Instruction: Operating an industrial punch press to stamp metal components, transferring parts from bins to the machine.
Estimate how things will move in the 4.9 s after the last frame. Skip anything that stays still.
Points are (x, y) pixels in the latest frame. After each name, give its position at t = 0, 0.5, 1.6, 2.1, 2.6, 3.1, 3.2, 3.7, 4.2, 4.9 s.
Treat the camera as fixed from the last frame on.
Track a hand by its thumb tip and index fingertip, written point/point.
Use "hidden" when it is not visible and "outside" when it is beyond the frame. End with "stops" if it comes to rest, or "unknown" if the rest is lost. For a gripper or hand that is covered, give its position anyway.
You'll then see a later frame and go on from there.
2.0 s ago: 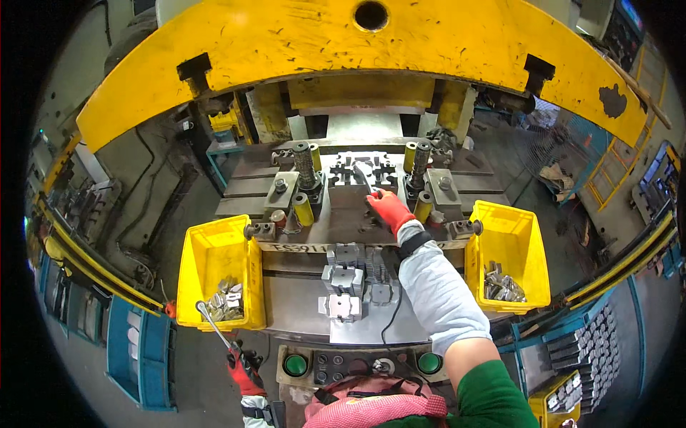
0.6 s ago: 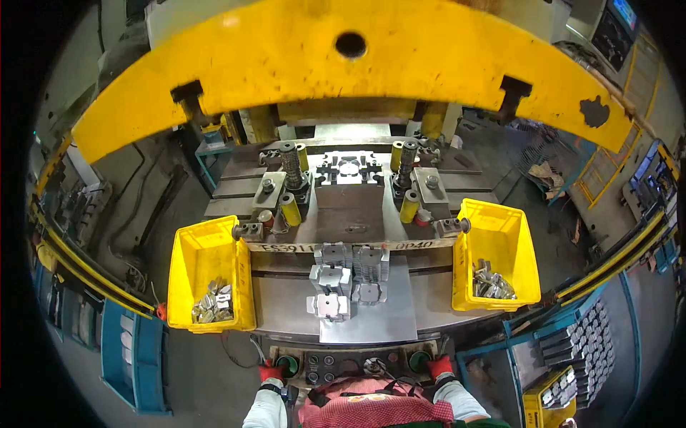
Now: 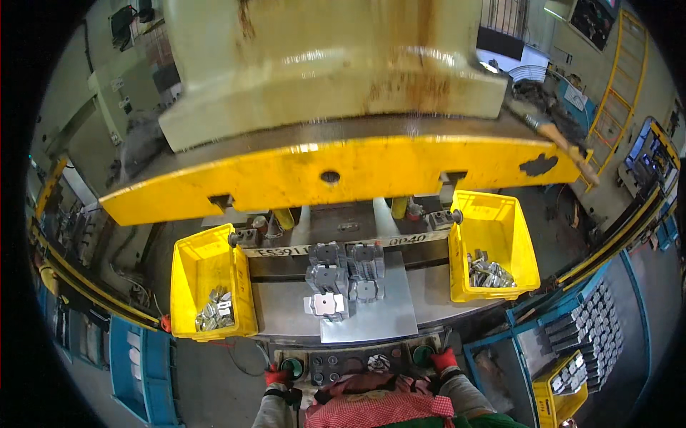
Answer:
metal pickup wand: (264, 355) (184, 316) (213, 298) (214, 308) (214, 319) (212, 359) (225, 363) (233, 360) (253, 367) (257, 361)
metal pickup wand: (447, 338) (525, 275) (493, 278) (383, 304) (361, 177) (380, 193) (425, 200) (360, 183) (386, 199) (366, 197)
sheet metal bracket blank: (366, 290) (366, 290) (366, 290) (365, 286) (341, 162) (336, 168) stops
left hand: (288, 366)/(274, 367) (218, 345)/(204, 337) (225, 325)/(231, 322) (239, 340)/(237, 329) (237, 344)/(238, 338) (236, 372)/(237, 373) (245, 376)/(247, 378) (251, 370)/(254, 372) (270, 378)/(270, 381) (271, 372)/(272, 375)
right hand: (431, 355)/(443, 350) (497, 295)/(508, 293) (481, 312)/(492, 297) (399, 334)/(401, 313) (370, 198)/(371, 192) (380, 215)/(385, 201) (415, 239)/(423, 220) (367, 211)/(372, 198) (386, 226)/(387, 213) (376, 228)/(378, 214)

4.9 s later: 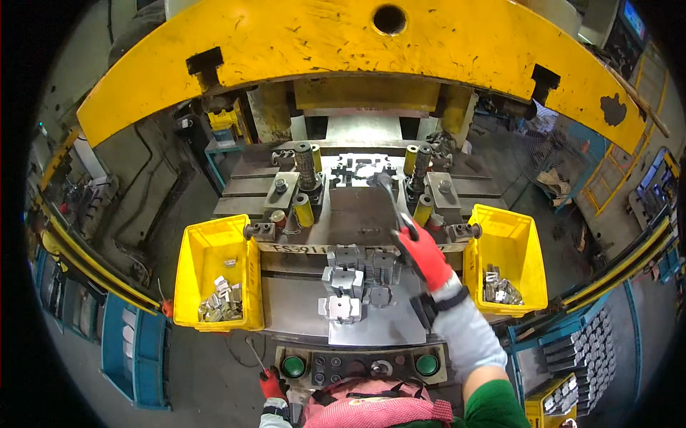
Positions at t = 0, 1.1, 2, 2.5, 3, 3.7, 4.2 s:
metal pickup wand: (257, 356) (268, 360) (267, 355) (265, 353) (260, 362) (353, 178) (263, 232)
metal pickup wand: (390, 203) (519, 279) (450, 350) (449, 351) (428, 300) (374, 178) (481, 230)
left hand: (270, 369)/(271, 371) (282, 372)/(278, 374) (290, 368)/(270, 365) (290, 369)/(270, 365) (266, 371)/(273, 375) (349, 199)/(350, 208) (269, 276)/(273, 268)
right hand: (398, 235)/(401, 222) (493, 305)/(500, 297) (432, 366)/(449, 362) (430, 365)/(446, 363) (467, 359)/(461, 363) (378, 206)/(384, 193) (468, 281)/(483, 262)

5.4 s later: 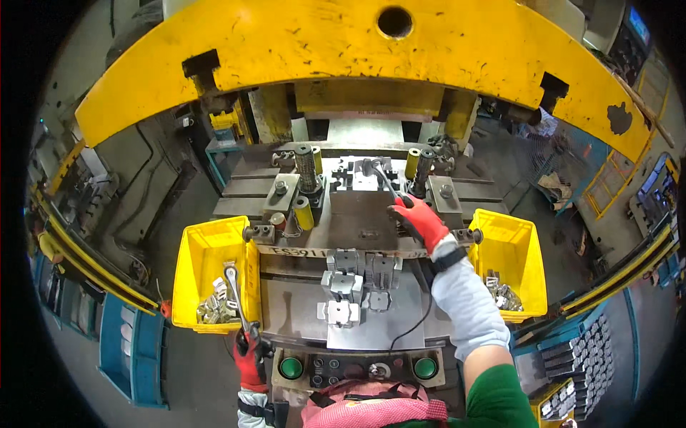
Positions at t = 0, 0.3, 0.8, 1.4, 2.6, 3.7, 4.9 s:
metal pickup wand: (237, 297) (224, 328) (212, 337) (257, 354) (263, 361) (265, 354) (337, 177)
metal pickup wand: (386, 182) (376, 181) (433, 203) (457, 354) (444, 354) (449, 352) (409, 182)
left hand: (249, 336)/(249, 330) (239, 357)/(243, 353) (236, 362)/(230, 358) (280, 378)/(269, 363) (287, 369)/(271, 370) (288, 368)/(271, 368) (324, 216)/(325, 217)
right hand: (394, 209)/(394, 204) (379, 202)/(378, 202) (430, 248)/(439, 233) (450, 368)/(455, 364) (430, 369)/(444, 365) (431, 369)/(444, 363) (402, 223)/(414, 205)

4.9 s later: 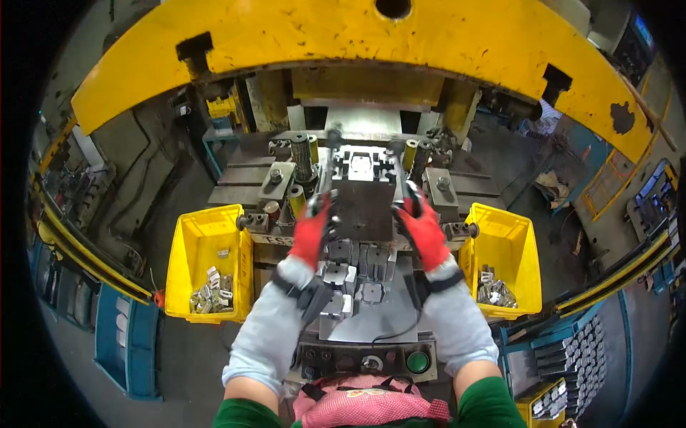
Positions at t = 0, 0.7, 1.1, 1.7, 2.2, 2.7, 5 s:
metal pickup wand: (328, 166) (214, 292) (205, 303) (196, 334) (205, 318) (205, 328) (195, 363)
metal pickup wand: (401, 171) (384, 311) (408, 255) (369, 167) (362, 172) (373, 175) (519, 350)
sheet metal bracket blank: (372, 292) (369, 293) (386, 228) (356, 162) (356, 162) (360, 163) (361, 165)
left hand: (314, 206)/(315, 207) (228, 326)/(230, 319) (231, 337)/(224, 325) (224, 357)/(219, 349) (230, 347)/(223, 338) (230, 352)/(222, 346) (207, 373)/(211, 369)
right hand: (394, 214)/(405, 195) (398, 343)/(404, 320) (415, 295)/(421, 271) (364, 191)/(368, 190) (358, 196)/(371, 185) (373, 197)/(375, 194) (495, 346)/(498, 346)

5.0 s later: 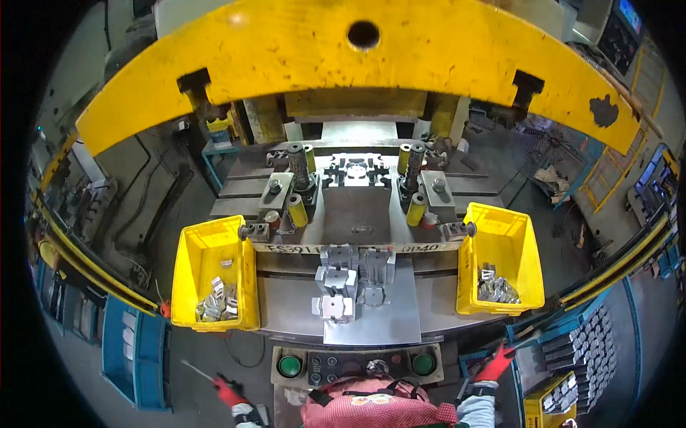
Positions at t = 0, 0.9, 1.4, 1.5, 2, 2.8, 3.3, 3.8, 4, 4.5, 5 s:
metal pickup wand: (199, 372) (297, 190) (207, 280) (228, 266) (302, 235) (211, 320) (201, 315) (203, 349) (217, 358) (261, 355) (258, 355)
metal pickup wand: (523, 345) (397, 185) (506, 299) (502, 295) (502, 295) (384, 313) (397, 211) (370, 178) (406, 190) (463, 346) (444, 348)
sheet metal bracket blank: (373, 295) (373, 295) (373, 295) (373, 295) (373, 295) (369, 295) (379, 185) (356, 167) (350, 170) stops
left hand: (212, 382)/(215, 378) (303, 220)/(305, 211) (223, 317)/(223, 309) (238, 304)/(241, 297) (298, 261)/(298, 259) (219, 348)/(229, 342) (226, 342)/(226, 333) (224, 367)/(227, 368) (240, 372)/(239, 374) (279, 368)/(269, 370) (286, 370)/(263, 367)
right hand: (498, 342)/(502, 342) (409, 233)/(422, 213) (491, 327)/(502, 321) (488, 323)/(499, 315) (487, 325)/(501, 314) (396, 344)/(399, 322) (404, 253)/(409, 231) (372, 199)/(378, 198) (400, 229)/(408, 213) (452, 358)/(463, 355) (425, 364)/(443, 359)

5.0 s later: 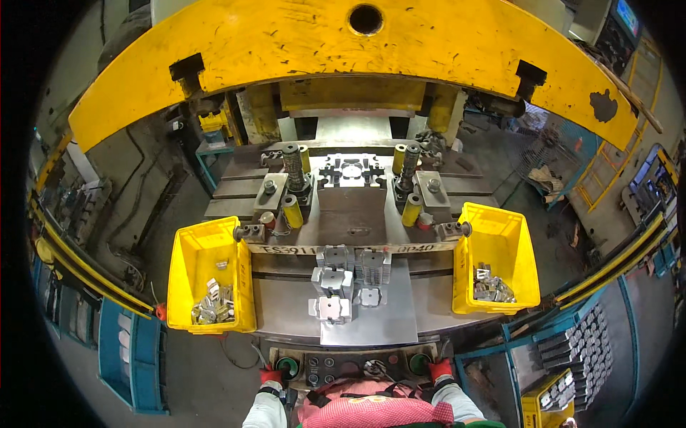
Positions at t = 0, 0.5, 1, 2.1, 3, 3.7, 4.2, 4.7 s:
metal pickup wand: (259, 354) (261, 353) (235, 362) (223, 254) (215, 317) (213, 332) (256, 363) (260, 355)
metal pickup wand: (444, 349) (445, 350) (481, 350) (499, 264) (403, 252) (376, 181) (486, 342) (442, 349)
sheet metal bracket blank: (369, 296) (369, 296) (369, 296) (369, 296) (379, 229) (352, 171) stops
left hand: (286, 370)/(264, 366) (287, 365)/(267, 363) (249, 369)/(256, 373) (235, 296)/(236, 287) (241, 345)/(236, 336) (236, 358)/(228, 353) (273, 371)/(270, 374) (284, 371)/(265, 369)
right hand: (425, 364)/(443, 359) (427, 364)/(443, 361) (469, 355)/(472, 357) (477, 304)/(493, 286) (411, 292)/(415, 267) (375, 205)/(379, 199) (469, 354)/(479, 349) (424, 366)/(443, 359)

